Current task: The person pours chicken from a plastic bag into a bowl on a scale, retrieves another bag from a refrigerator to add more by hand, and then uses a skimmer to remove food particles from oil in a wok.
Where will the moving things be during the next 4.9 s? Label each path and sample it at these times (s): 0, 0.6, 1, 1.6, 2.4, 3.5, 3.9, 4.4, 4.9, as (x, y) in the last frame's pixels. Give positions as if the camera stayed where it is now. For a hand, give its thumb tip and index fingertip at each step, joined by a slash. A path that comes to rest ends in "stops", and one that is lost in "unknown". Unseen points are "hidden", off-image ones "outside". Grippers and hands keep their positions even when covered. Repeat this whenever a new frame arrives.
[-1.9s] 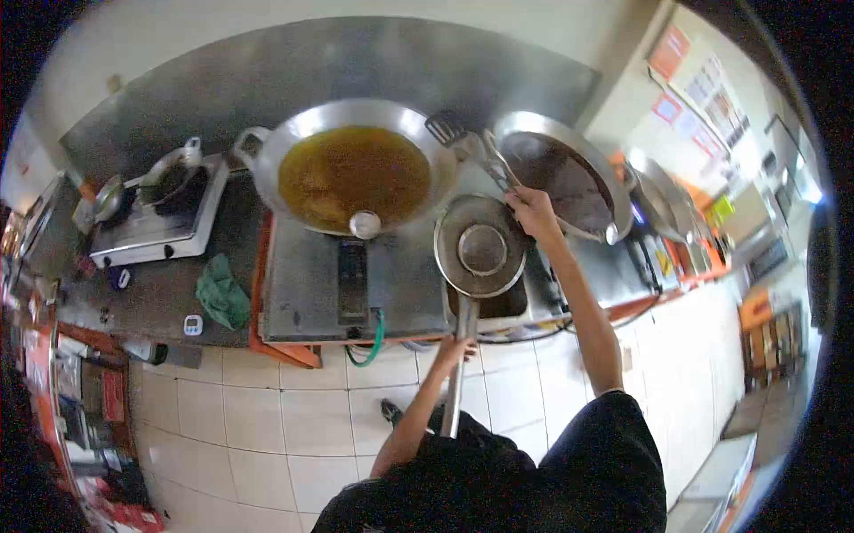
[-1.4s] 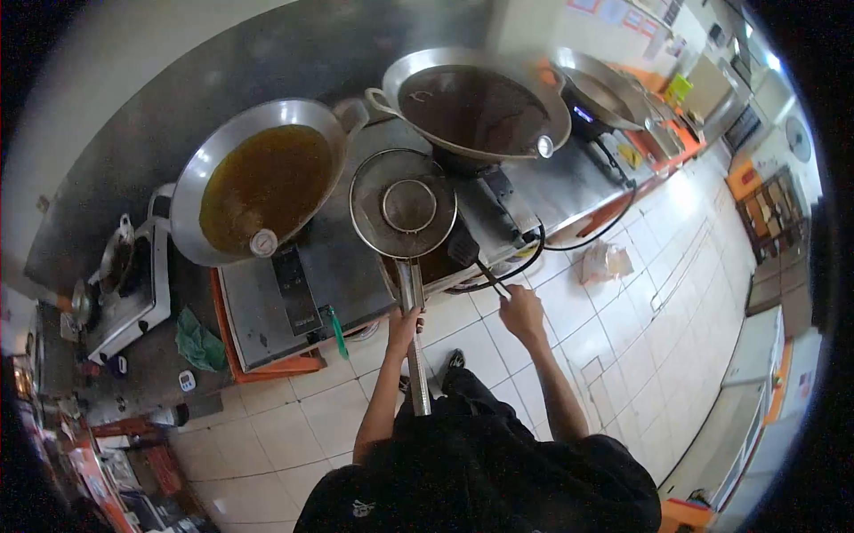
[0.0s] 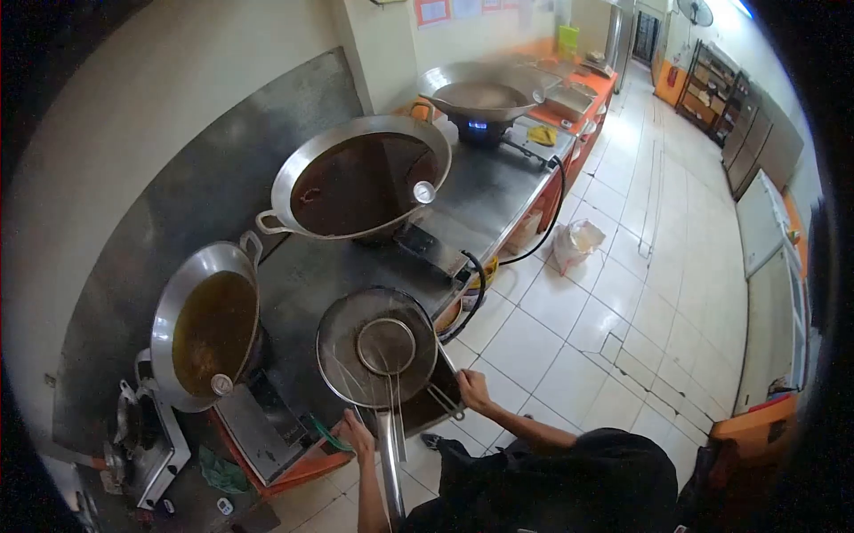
large long-handled mesh strainer: (378, 349) (545, 326) (542, 238) (479, 172) (461, 168) stops
small round mesh skimmer: (386, 346) (565, 317) (558, 232) (489, 162) (485, 144) (495, 57) (494, 78) (499, 96) (478, 101)
rectangular steel pan: (411, 392) (570, 370) (567, 276) (510, 197) (495, 189) stops
black slotted spatula with metal handle: (440, 397) (559, 395) (566, 305) (518, 221) (483, 241) stops
left hand: (346, 412)/(356, 419) (511, 383)/(514, 396) (523, 283)/(524, 293) (479, 204)/(484, 218) (497, 196)/(509, 199) (529, 194)/(526, 195) (522, 202)/(513, 206) (539, 198)/(526, 203) (499, 212)/(490, 222)
right hand: (460, 370)/(462, 380) (612, 346)/(610, 356) (601, 256)/(601, 266) (534, 172)/(535, 180) (509, 184)/(512, 192) (521, 70)/(520, 68) (510, 91)/(510, 92) (512, 117)/(513, 115) (512, 101)/(518, 100)

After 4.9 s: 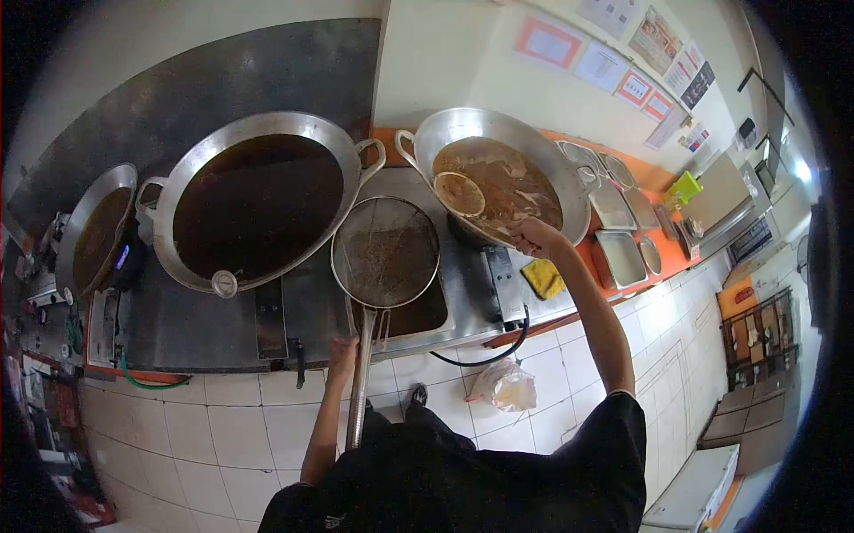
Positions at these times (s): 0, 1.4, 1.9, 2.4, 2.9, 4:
small round mesh skimmer: (459, 195) (466, 188) (459, 193) (459, 190) (460, 193) (420, 309)
left hand: (361, 343)/(350, 341) (371, 344)/(364, 354) (370, 346)/(365, 355) (372, 350)/(366, 349) (373, 346)/(354, 335) (372, 343)/(355, 338)
right hand: (508, 227)/(514, 233) (502, 238)/(508, 247) (508, 229)/(511, 239) (510, 227)/(511, 240) (509, 237)/(507, 244) (481, 378)/(481, 367)

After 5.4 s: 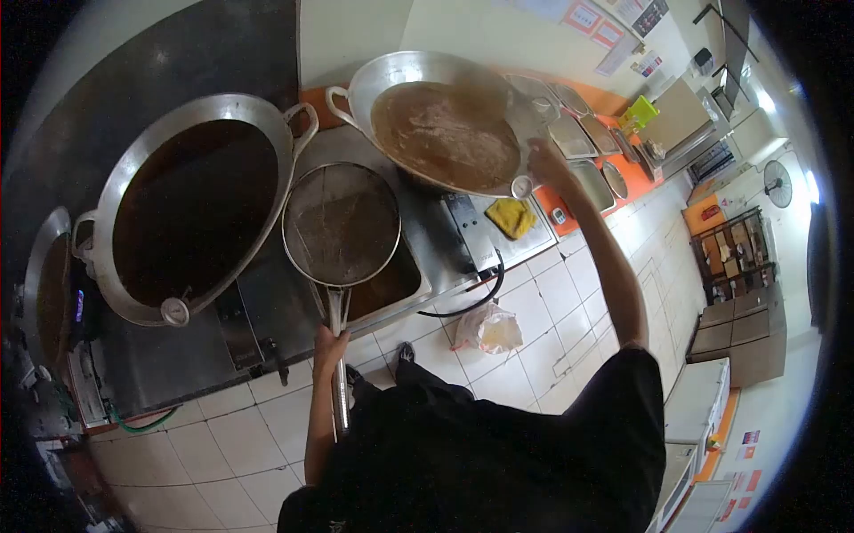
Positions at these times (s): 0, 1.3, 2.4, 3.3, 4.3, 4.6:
small round mesh skimmer: (488, 93) (499, 93) (419, 144) (430, 141) (423, 144) (433, 138)
right hand: (519, 151)/(522, 163) (510, 127)/(516, 127) (481, 171)/(481, 179) (488, 174)/(492, 182) (497, 194)/(480, 187) (501, 193)/(485, 191)

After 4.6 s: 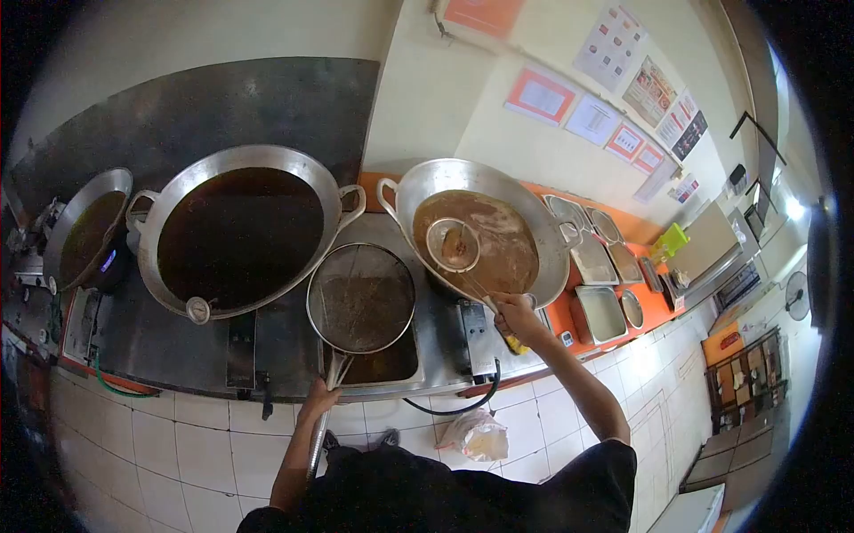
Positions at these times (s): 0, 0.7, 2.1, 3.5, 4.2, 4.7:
small round mesh skimmer: (454, 245) (455, 250) (399, 361) (419, 269) (528, 236) (486, 233)
right hand: (500, 304)/(488, 300) (500, 313)/(492, 303) (452, 430)/(452, 423) (472, 383)/(466, 391) (537, 264)/(538, 264) (529, 261)/(531, 270)

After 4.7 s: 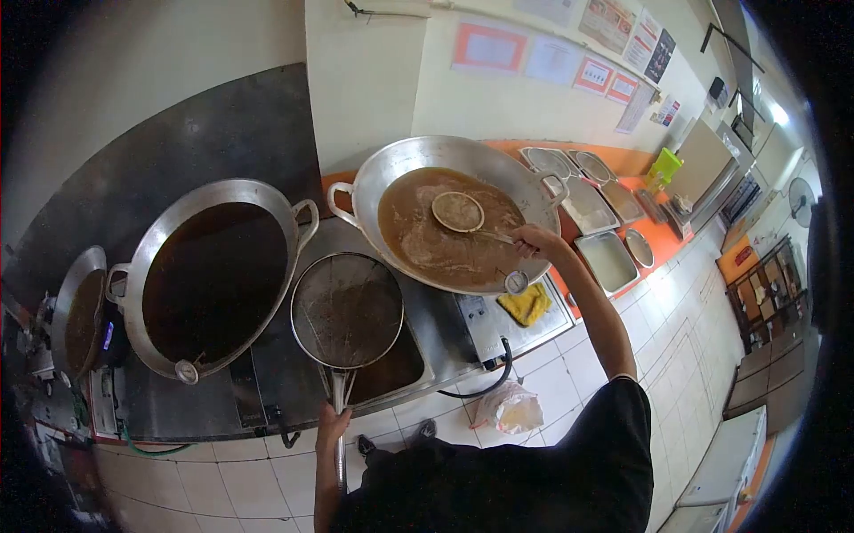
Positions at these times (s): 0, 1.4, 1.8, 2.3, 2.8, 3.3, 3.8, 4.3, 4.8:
small round mesh skimmer: (458, 212) (418, 216) (455, 259) (448, 243) (417, 249) (417, 251) (430, 244) (426, 246) (424, 249)
right hand: (512, 232)/(516, 241) (502, 224)/(486, 224) (545, 253)/(532, 258) (531, 255)/(517, 257) (499, 280)/(480, 274) (500, 294)/(479, 287) (501, 304)/(485, 291) stops

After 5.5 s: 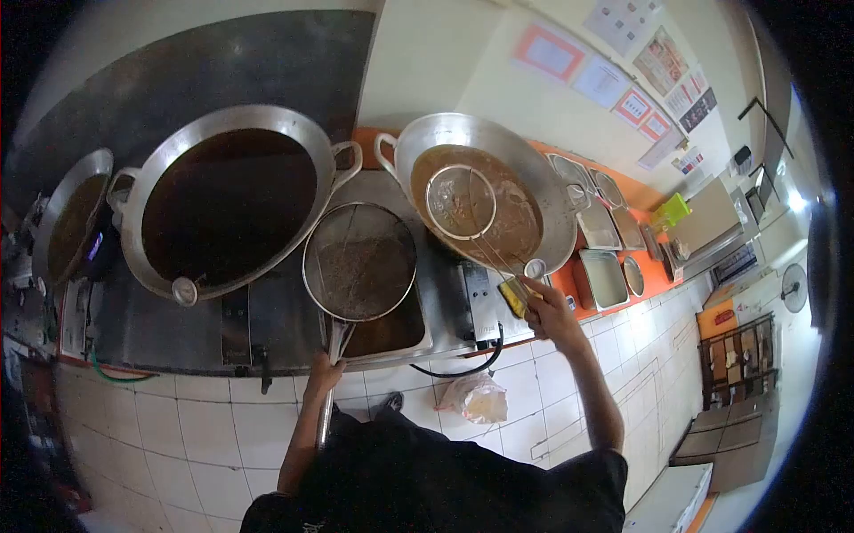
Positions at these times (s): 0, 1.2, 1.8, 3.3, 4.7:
small round mesh skimmer: (460, 203) (417, 319) (416, 323) (528, 193) (435, 200)
right hand: (534, 300)/(522, 278) (463, 393)/(464, 394) (466, 395)/(465, 391) (518, 225)/(523, 225) (483, 247)/(486, 249)

